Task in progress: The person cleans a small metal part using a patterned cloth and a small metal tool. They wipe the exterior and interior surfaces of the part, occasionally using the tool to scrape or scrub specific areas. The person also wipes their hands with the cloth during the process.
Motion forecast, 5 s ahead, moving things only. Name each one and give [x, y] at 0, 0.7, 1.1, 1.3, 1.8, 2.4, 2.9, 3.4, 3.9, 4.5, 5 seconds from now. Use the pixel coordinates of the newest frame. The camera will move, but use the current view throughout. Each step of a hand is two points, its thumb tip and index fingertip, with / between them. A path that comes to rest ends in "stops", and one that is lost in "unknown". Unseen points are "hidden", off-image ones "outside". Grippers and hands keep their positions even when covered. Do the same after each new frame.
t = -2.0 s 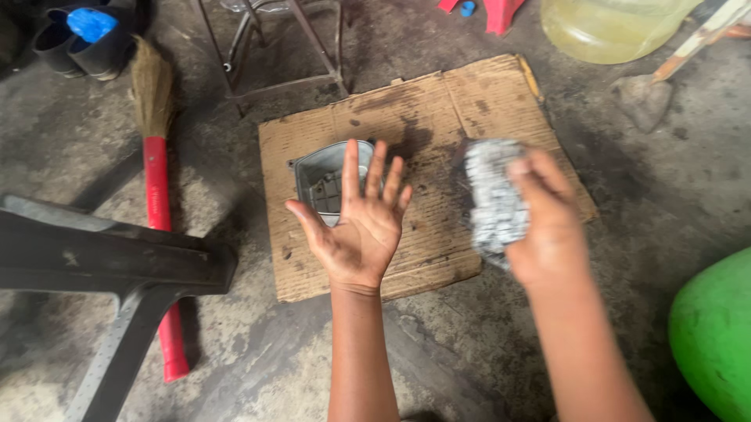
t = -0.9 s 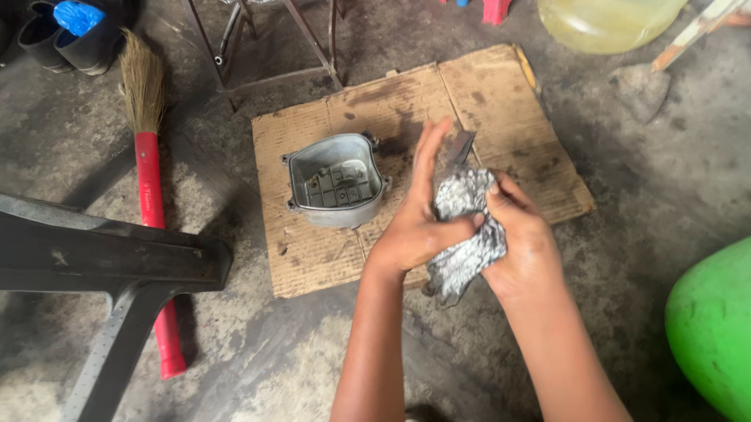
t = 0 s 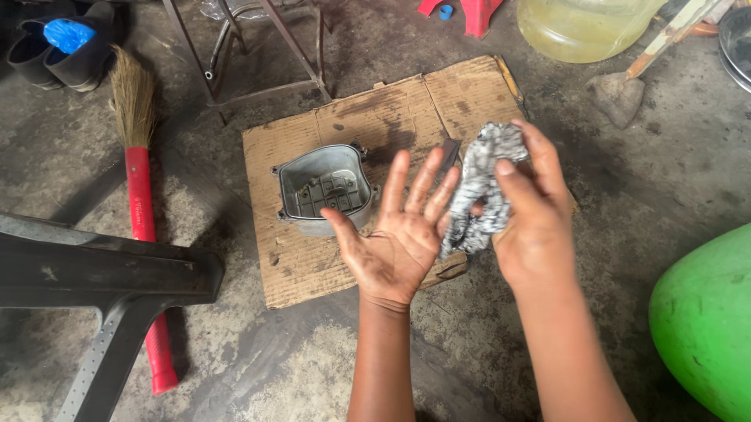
black and white patterned cloth: [483, 188] [448, 237] [440, 214] [445, 239] [456, 210] [470, 211] [467, 209] hidden hidden hidden hidden
grey metal engine cover: [324, 189] [324, 189] [324, 189] [324, 189] [324, 189] [324, 189] [320, 200] [372, 194] [353, 188] stops
left hand: [313, 210]/[407, 148] [356, 205]/[422, 174] [435, 208]/[444, 193] [417, 202]/[446, 209] [459, 229]/[445, 215] [280, 219]/[281, 221] [292, 194]/[296, 216] [378, 193]/[354, 195] [370, 191]/[350, 189] [381, 194]/[361, 194] [391, 198]/[369, 201]
right hand: [501, 163]/[512, 123] [469, 214]/[458, 197] [445, 232]/[424, 202] [445, 236]/[418, 190] [464, 194]/[460, 190] [472, 194]/[478, 194] [468, 196]/[472, 193] [400, 230]/[396, 219] [399, 229]/[396, 221] [389, 206]/[391, 206] [420, 197]/[423, 196]

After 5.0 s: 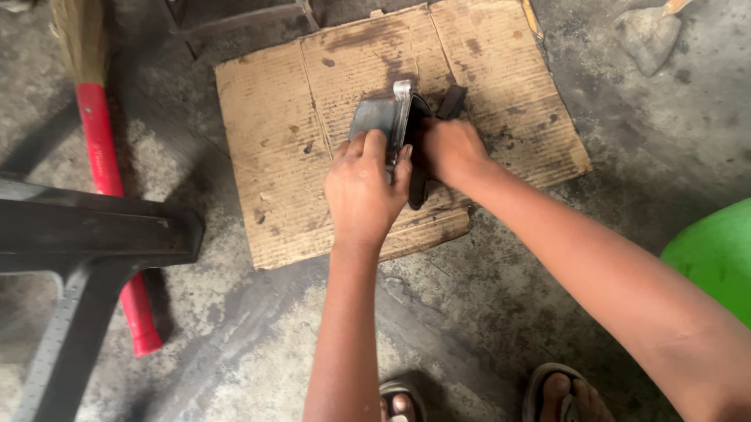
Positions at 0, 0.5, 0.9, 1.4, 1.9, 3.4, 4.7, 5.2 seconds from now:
black and white patterned cloth: hidden hidden hidden hidden hidden [425, 139] [422, 109] hidden
grey metal engine cover: [393, 135] [393, 125] [390, 131] [389, 124] [395, 126] [395, 150] [395, 142] [396, 142]
left hand: [406, 150]/[381, 153] [404, 145]/[379, 154] [406, 146]/[381, 154] [407, 144]/[380, 154] [406, 145]/[380, 156] [374, 171]/[357, 173] [378, 191]/[403, 62] [362, 201]/[413, 85]
right hand: [429, 151]/[431, 150] [439, 178]/[430, 173] [440, 148]/[438, 143] [423, 162]/[424, 159] [427, 194]/[414, 193] [433, 148]/[428, 136] [424, 124]/[421, 106] [394, 180]/[394, 165]

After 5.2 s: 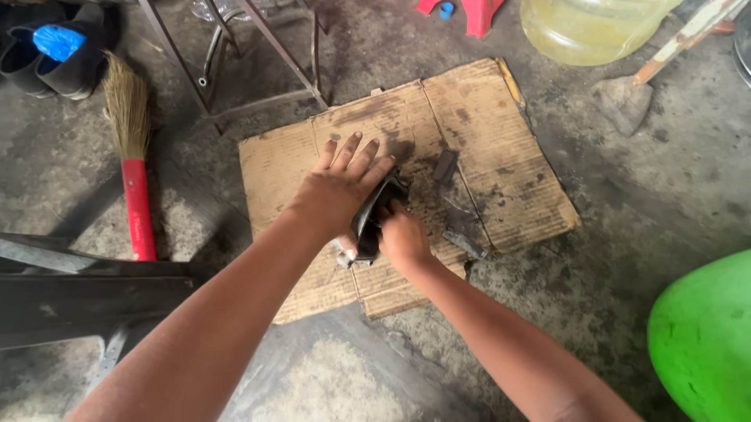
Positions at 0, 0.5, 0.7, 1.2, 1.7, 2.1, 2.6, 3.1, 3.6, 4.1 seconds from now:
black and white patterned cloth: hidden hidden hidden [389, 214] [362, 237] [352, 236] [345, 244] [349, 271] [355, 258] [358, 268]
grey metal engine cover: [371, 218] [365, 226] [372, 218] [372, 219] [349, 230] [327, 242] [325, 263] [321, 268] [322, 272] [327, 265]
left hand: [350, 262]/[391, 158] [340, 268]/[383, 163] [337, 267]/[380, 161] [353, 266]/[384, 156] [326, 275]/[321, 193] [294, 313]/[294, 226] [290, 317]/[343, 203] [288, 319]/[349, 206] [289, 317]/[352, 211] [292, 316]/[354, 214]
right hand: [385, 235]/[384, 221] [386, 235]/[392, 227] [380, 253]/[379, 244] [412, 229]/[411, 228] [383, 255]/[371, 241] [376, 245]/[365, 235] [369, 264]/[370, 263] [368, 278]/[364, 274] [375, 264]/[373, 258] [383, 269]/[358, 257]

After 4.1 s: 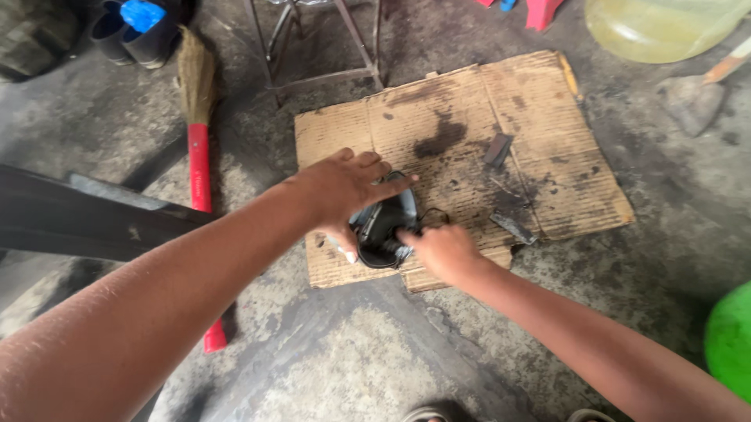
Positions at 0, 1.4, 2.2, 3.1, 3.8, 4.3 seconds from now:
black and white patterned cloth: [401, 243] [426, 218] [446, 215] hidden hidden [568, 187]
grey metal engine cover: [381, 225] [392, 202] [415, 203] [457, 206] [464, 213] [433, 206]
left hand: [344, 268]/[411, 181] [399, 214]/[398, 135] [404, 153]/[378, 139] [490, 245]/[469, 142] [487, 255]/[472, 148] [463, 228]/[401, 146]
right hand: [427, 246]/[403, 232] [422, 230]/[421, 216] [450, 237]/[450, 232] [449, 243]/[452, 225] [456, 262]/[459, 256] [572, 193]/[569, 183]

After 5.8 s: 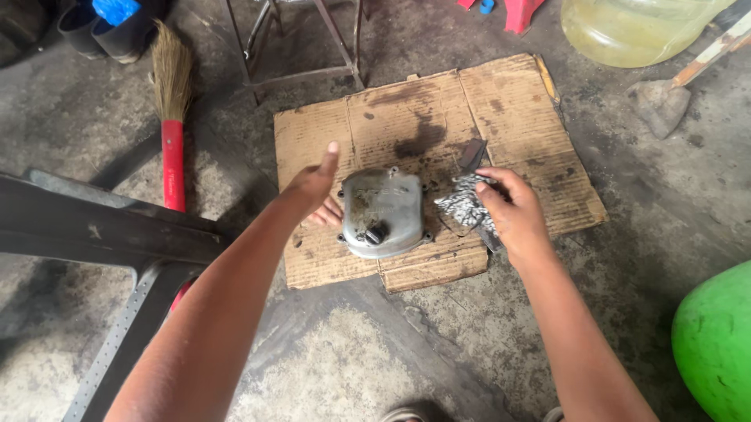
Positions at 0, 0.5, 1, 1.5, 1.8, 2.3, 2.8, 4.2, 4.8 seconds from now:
black and white patterned cloth: [468, 203] [378, 229] [355, 231] [371, 222] [382, 208] [373, 199] [379, 225] [433, 217] [425, 216]
grey metal engine cover: [383, 212] [371, 222] [375, 235] [387, 243] [401, 228] [393, 231] [386, 246] [396, 240] [396, 241]
left hand: [329, 145]/[327, 169] [338, 139]/[331, 136] [349, 151]/[329, 134] [364, 155]/[348, 139] [367, 147]/[350, 131] [364, 149]/[351, 126] [362, 156]/[350, 135] [365, 154]/[359, 138] [366, 154]/[361, 143]
right hand: [477, 188]/[477, 173] [387, 236]/[385, 224] [368, 229]/[373, 223] [388, 216]/[384, 204] [395, 204]/[389, 186] [391, 181]/[388, 179] [395, 230]/[397, 226] [434, 214]/[425, 201] [439, 219]/[426, 207]

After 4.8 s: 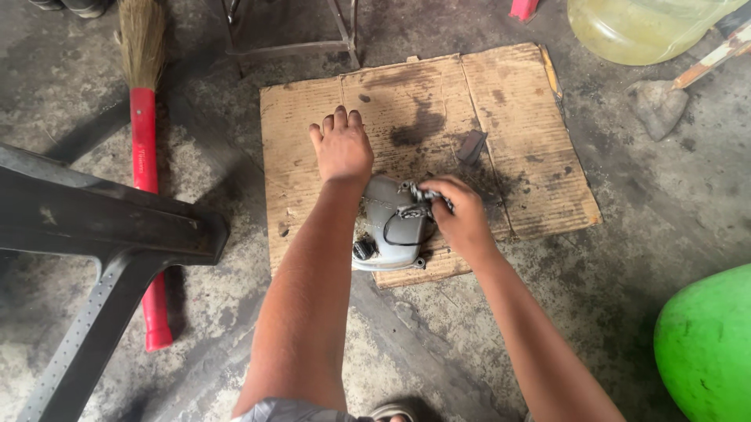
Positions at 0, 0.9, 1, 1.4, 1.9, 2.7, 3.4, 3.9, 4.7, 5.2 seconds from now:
black and white patterned cloth: [422, 202] [455, 230] [436, 238] [398, 273] [415, 261] [425, 232] [456, 147] [506, 212] [417, 193] [406, 206]
grey metal engine cover: [387, 225] [388, 226] [389, 224] [388, 222] [380, 220] [371, 205] [383, 161] [384, 160] [405, 181] [416, 180]
stained cardboard sheet: [425, 164] [425, 164] [425, 164] [425, 164] [415, 157] [401, 155] [399, 160] [399, 160] [391, 161] [388, 165]
left hand: [359, 131]/[353, 118] [361, 131]/[352, 119] [361, 134]/[350, 122] [360, 135]/[350, 118] [344, 165]/[351, 122] [325, 131]/[320, 160] [336, 147]/[334, 153] [358, 134]/[361, 123] [379, 179]/[372, 168] [377, 174]/[378, 156]
right hand: [436, 205]/[424, 192] [465, 228]/[458, 218] [450, 238]/[440, 231] [411, 277]/[401, 267] [425, 260]/[416, 251] [436, 234]/[436, 215] [478, 137]/[479, 129] [529, 204]/[527, 195] [418, 199]/[418, 190] [402, 217]/[418, 197]

